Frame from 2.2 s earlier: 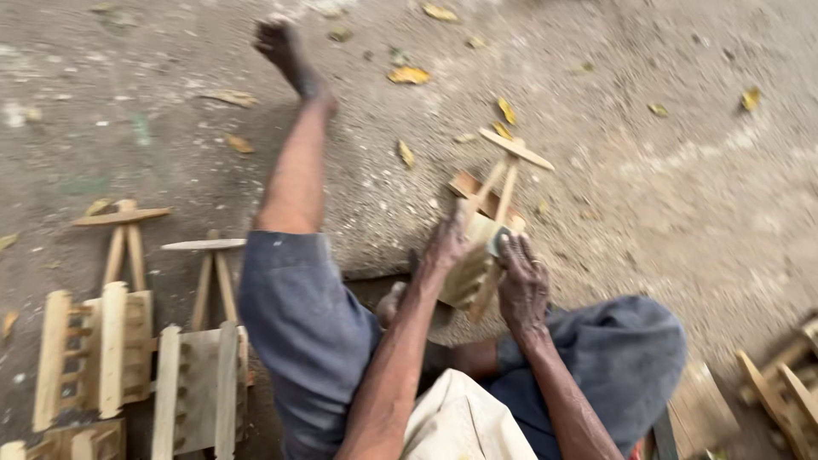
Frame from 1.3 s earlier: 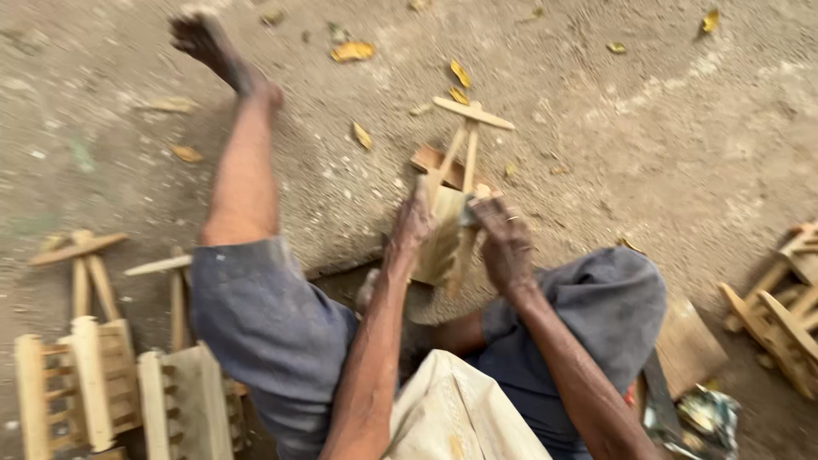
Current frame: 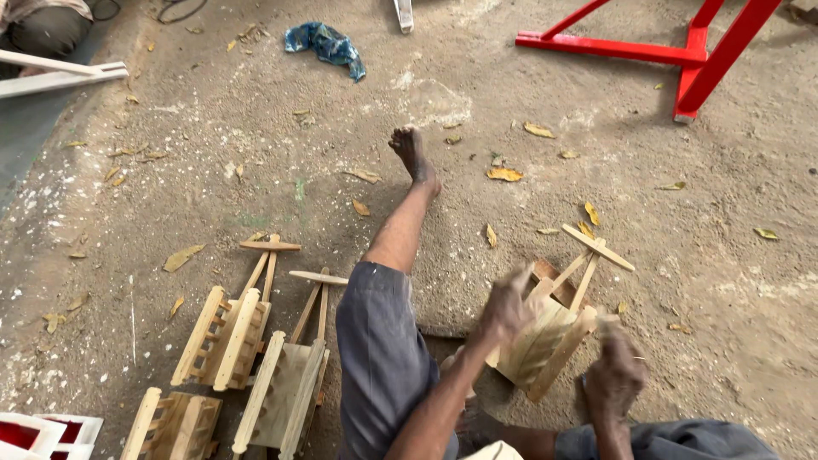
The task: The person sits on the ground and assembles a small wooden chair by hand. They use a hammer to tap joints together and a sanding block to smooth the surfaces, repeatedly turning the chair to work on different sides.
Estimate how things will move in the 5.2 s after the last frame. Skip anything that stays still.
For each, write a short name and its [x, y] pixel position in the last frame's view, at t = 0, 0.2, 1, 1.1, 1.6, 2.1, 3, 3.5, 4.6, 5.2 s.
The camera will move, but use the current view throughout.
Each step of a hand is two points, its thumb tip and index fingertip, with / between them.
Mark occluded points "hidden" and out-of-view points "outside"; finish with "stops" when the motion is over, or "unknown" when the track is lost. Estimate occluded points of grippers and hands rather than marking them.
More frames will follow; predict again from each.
small wooden chair-like frame with railings and T-shaped shaft: [547, 332] [548, 329] [559, 321] [557, 322] [543, 311] [519, 278] [548, 280] [561, 288] [563, 294] [552, 290]
dark square piece of sandpaper: [606, 321] [568, 324] [624, 313] [627, 326] [600, 316] [609, 335] [539, 306] [538, 301] [535, 303] [651, 351]
left hand: [542, 293]/[527, 253] [535, 312]/[536, 270] [550, 303]/[539, 263] [534, 299]/[531, 269] [537, 288]/[532, 277] [489, 279]/[485, 277] [518, 296]/[495, 267] [525, 295]/[515, 275] [518, 293]/[523, 291] [557, 294]/[506, 291]
right hand: [609, 340]/[602, 324] [580, 340]/[574, 318] [624, 332]/[621, 318] [635, 345]/[623, 332] [605, 323]/[598, 334] [619, 337]/[608, 351] [558, 327]/[546, 299] [556, 323]/[546, 298] [554, 322]/[539, 298] [665, 358]/[653, 353]

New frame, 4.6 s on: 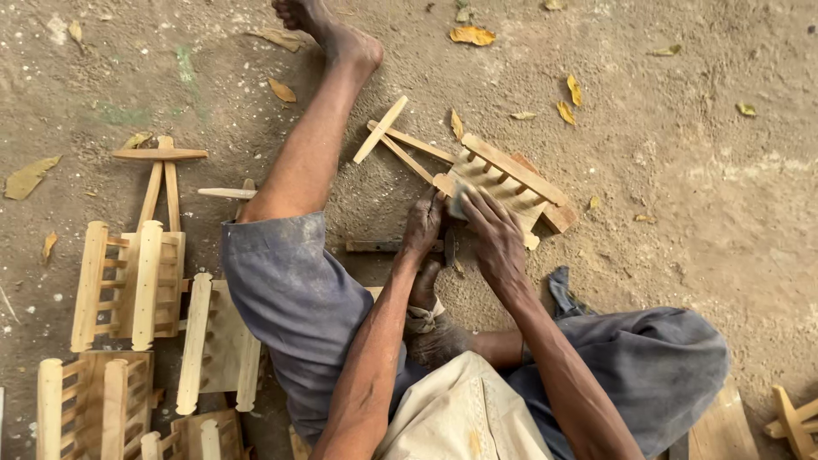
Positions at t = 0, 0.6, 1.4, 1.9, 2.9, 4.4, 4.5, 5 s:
small wooden chair-like frame with railings and T-shaped shaft: [492, 187] [478, 186] [467, 180] [423, 179] [421, 194] [427, 191] [427, 191] [424, 198]
dark square piece of sandpaper: [460, 202] [576, 242] [591, 237] [579, 242] [541, 209] [558, 170] [557, 159] [560, 199]
left hand: [441, 191]/[449, 184] [484, 193]/[427, 189] [463, 145]/[482, 111] [438, 152]/[455, 127] [499, 198]/[522, 172] [501, 206]/[529, 173] [505, 203]/[530, 171] [498, 204]/[529, 174]
right hand: [480, 221]/[465, 196] [589, 248]/[579, 242] [604, 242]/[596, 236] [588, 246]/[579, 243] [552, 227]/[548, 196] [557, 167]/[554, 167] [562, 157]/[548, 164] [560, 197]/[557, 196]

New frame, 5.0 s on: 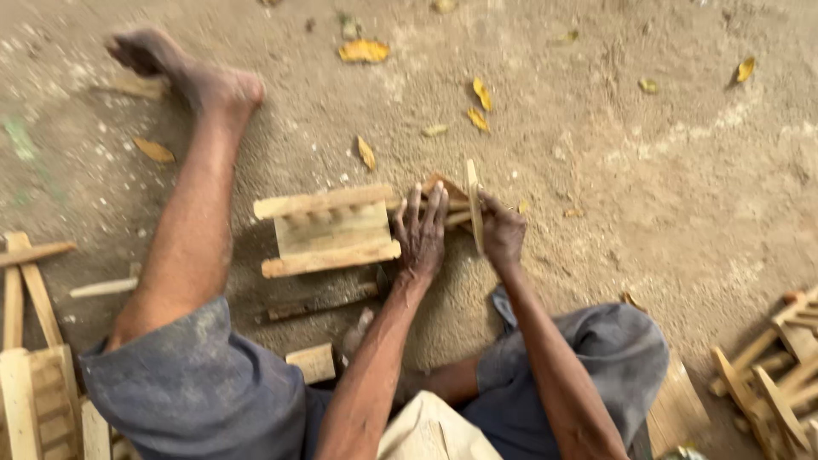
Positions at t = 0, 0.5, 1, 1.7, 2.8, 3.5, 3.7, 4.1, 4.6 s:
dark square piece of sandpaper: [483, 202] [424, 220] [400, 217] [420, 215] hidden [398, 227] [389, 243] hidden hidden
left hand: [422, 219]/[445, 185] [411, 258]/[409, 226] [366, 207]/[350, 184] [358, 220]/[353, 185] [350, 211]/[344, 185] [363, 206]/[348, 180] [342, 212]/[331, 188] [352, 217]/[340, 190] [331, 211]/[339, 186]
right hand: [482, 200]/[480, 198] [436, 226]/[430, 207] [416, 231]/[405, 207] [435, 224]/[423, 203] [399, 231]/[390, 204] [422, 244]/[401, 232] [409, 257]/[390, 237] [383, 265]/[359, 259] [379, 269]/[359, 250]

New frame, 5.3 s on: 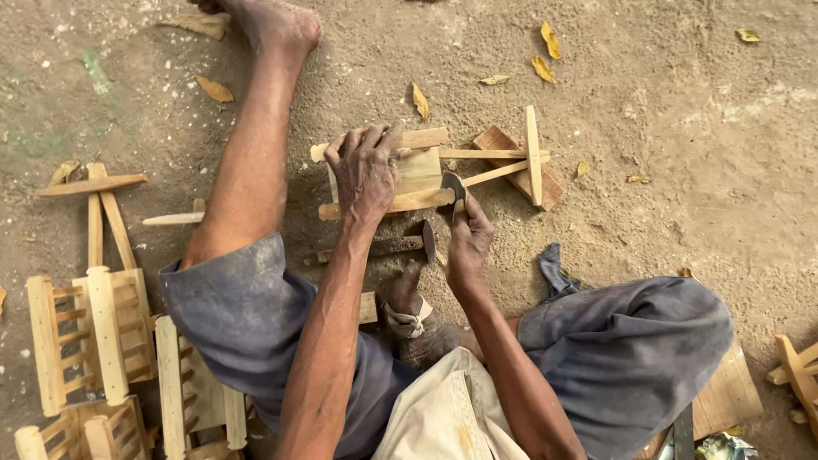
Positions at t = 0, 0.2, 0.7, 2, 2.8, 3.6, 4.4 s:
dark square piece of sandpaper: [452, 190] [456, 186] [472, 202] hidden [437, 163] [437, 144] [461, 161]
left hand: [389, 159]/[396, 125] [389, 151]/[396, 121] [395, 144]/[389, 115] [388, 145]/[382, 117] [394, 148]/[389, 121] [393, 149]/[390, 121] [400, 146]/[389, 120]
right hand: [459, 204]/[455, 188] [466, 200]/[455, 188] [482, 202]/[478, 201] [456, 183]/[446, 157] [451, 167]/[431, 146] [433, 136]/[422, 136] [492, 166]/[469, 150]

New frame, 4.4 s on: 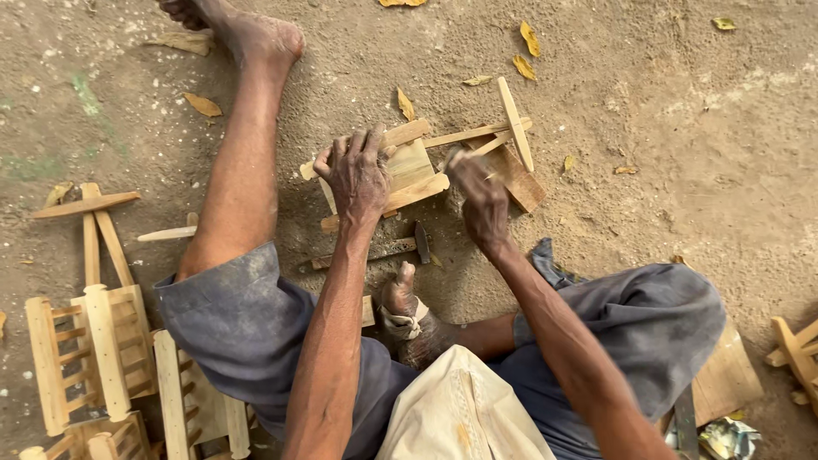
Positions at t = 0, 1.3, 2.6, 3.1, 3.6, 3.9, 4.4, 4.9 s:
small wooden chair-like frame with railings and T-shaped shaft: [390, 172] [389, 174] [398, 192] [398, 190] [395, 188] [393, 188] [402, 185] [406, 183]
dark square piece of sandpaper: [451, 161] [505, 178] [469, 173] [461, 191] [447, 206] [434, 207] hidden hidden
left hand: [390, 149]/[378, 124] [371, 145]/[379, 133] [391, 146]/[378, 144] [394, 142]/[382, 145] [393, 137]/[386, 141] [401, 137]/[393, 130] [405, 136]/[386, 116] [407, 131]/[404, 130]
right hand: [482, 164]/[459, 149] [521, 185]/[520, 173] [471, 186]/[456, 171] [470, 200]/[455, 182] [457, 220]/[439, 205] [444, 216]/[426, 212] [431, 199]/[417, 182] [466, 162]/[451, 156]

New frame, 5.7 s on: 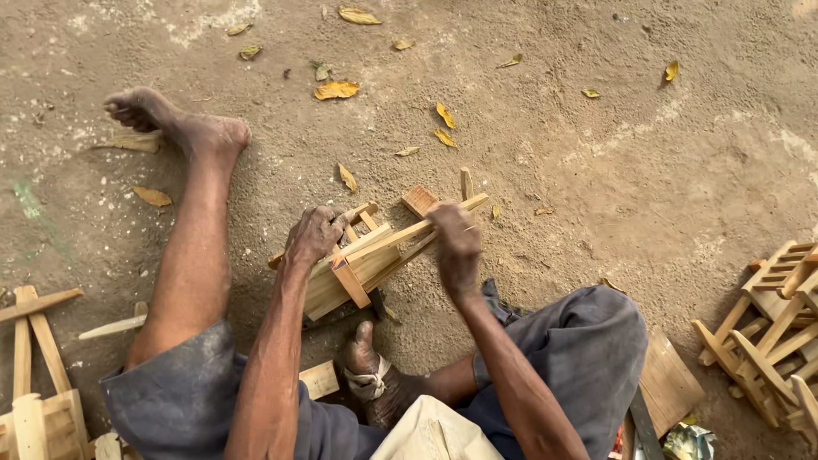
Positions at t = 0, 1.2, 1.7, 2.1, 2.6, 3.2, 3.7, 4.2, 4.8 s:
small wooden chair-like frame with railings and T-shaped shaft: [358, 258] [350, 250] [322, 229] [322, 252] [324, 259] [327, 253] [323, 251] [324, 254] [332, 259]
dark square piece of sandpaper: hidden [499, 200] [495, 227] [470, 227] [448, 220] [491, 216] [514, 240] [419, 240] [431, 229]
left hand: [344, 223]/[346, 209] [343, 228]/[339, 203] [333, 251]/[332, 238] [345, 284]/[336, 257] [353, 235]/[335, 209] [360, 218]/[341, 203] [364, 222]/[352, 193] [358, 225]/[346, 207] [372, 228]/[358, 217]
right hand: [443, 217]/[429, 208] [507, 208]/[502, 198] [502, 234]/[490, 243] [478, 233]/[477, 220] [447, 229]/[451, 213] [495, 217]/[493, 206] [512, 238]/[518, 231] [435, 243]/[422, 224] [431, 229]/[431, 209]

